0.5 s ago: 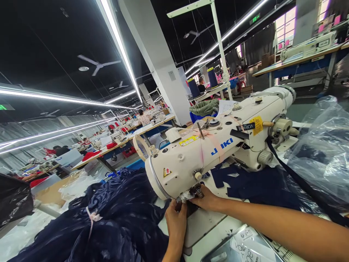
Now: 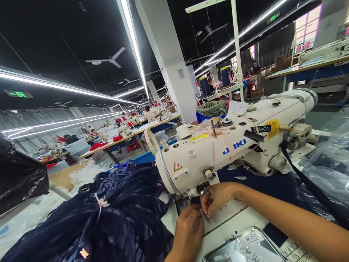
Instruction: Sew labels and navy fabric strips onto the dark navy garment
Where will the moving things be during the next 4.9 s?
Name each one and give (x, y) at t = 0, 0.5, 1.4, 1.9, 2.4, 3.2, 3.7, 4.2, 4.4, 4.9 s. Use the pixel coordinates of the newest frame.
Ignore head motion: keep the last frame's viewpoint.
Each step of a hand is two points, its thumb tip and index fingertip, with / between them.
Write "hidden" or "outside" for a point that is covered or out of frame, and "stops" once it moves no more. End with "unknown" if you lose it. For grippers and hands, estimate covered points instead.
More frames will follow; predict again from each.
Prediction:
small garment label: hidden hidden hidden hidden hidden hidden hidden (209, 223) (202, 212) (207, 217)
left hand: (200, 221)/(207, 223) (202, 217)/(206, 212) (203, 220)/(207, 223) (203, 216)/(204, 223) unknown
right hand: (210, 213)/(209, 216) (211, 216)/(212, 218) (208, 224)/(204, 214) (221, 228)/(225, 234) (217, 214)/(217, 218) (256, 201)/(258, 207) (227, 261)/(229, 258) (217, 229)/(220, 232) (211, 217)/(212, 216) (215, 224)/(217, 225)

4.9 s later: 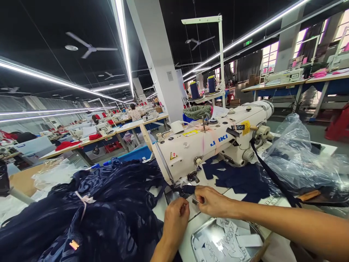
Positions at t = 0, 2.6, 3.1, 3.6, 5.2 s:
left hand: (185, 206)/(189, 211) (177, 197)/(182, 195) (178, 196)/(183, 196) stops
right hand: (202, 207)/(203, 207) (193, 187)/(189, 191) (184, 187)/(179, 188) (184, 189)/(182, 191) (183, 189)/(182, 192)

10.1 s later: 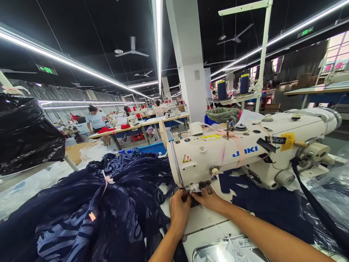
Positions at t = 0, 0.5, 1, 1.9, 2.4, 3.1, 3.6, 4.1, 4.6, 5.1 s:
dark navy garment with straps: (180, 251) (178, 252) (177, 254) (178, 251) (179, 248) (180, 246) (179, 244) (175, 240) stops
left hand: (188, 196)/(192, 198) (187, 200)/(192, 196) (187, 203)/(192, 206) (184, 202)/(189, 203) (181, 201)/(187, 203) (180, 199)/(185, 203) (180, 199)/(184, 202) (181, 198)/(184, 201) stops
right hand: (192, 194)/(190, 190) (197, 193)/(193, 195) (201, 200)/(199, 205) unknown

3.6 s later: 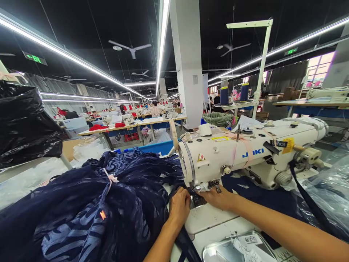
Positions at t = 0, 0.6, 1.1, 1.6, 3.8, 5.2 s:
dark navy garment with straps: (185, 243) (182, 240) (182, 241) (181, 240) (177, 238) (179, 230)
left hand: (185, 199)/(189, 202) (186, 197)/(189, 201) (185, 197)/(189, 201) (184, 196)/(188, 199) (184, 197)/(189, 199) (186, 192)/(191, 194)
right hand: (207, 191)/(193, 191) (205, 192)/(202, 193) (204, 193)/(202, 193) (205, 192)/(202, 193) (206, 194)/(199, 194) (214, 204)/(208, 206)

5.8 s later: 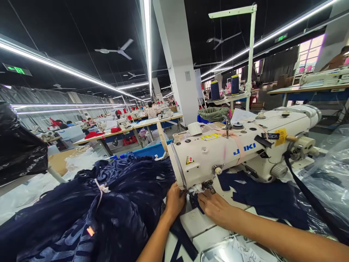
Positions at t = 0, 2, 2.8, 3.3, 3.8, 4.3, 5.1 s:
dark navy garment with straps: (181, 234) (158, 227) (179, 193) (175, 200) (173, 203) (178, 199) (161, 201)
small garment label: hidden hidden hidden hidden hidden (192, 211) (157, 225)
left hand: (183, 193)/(189, 191) (164, 191)/(168, 194) (171, 197)/(175, 196) (172, 207)/(170, 210) (169, 210)/(168, 215) (171, 211)/(175, 208) (161, 210)/(160, 213)

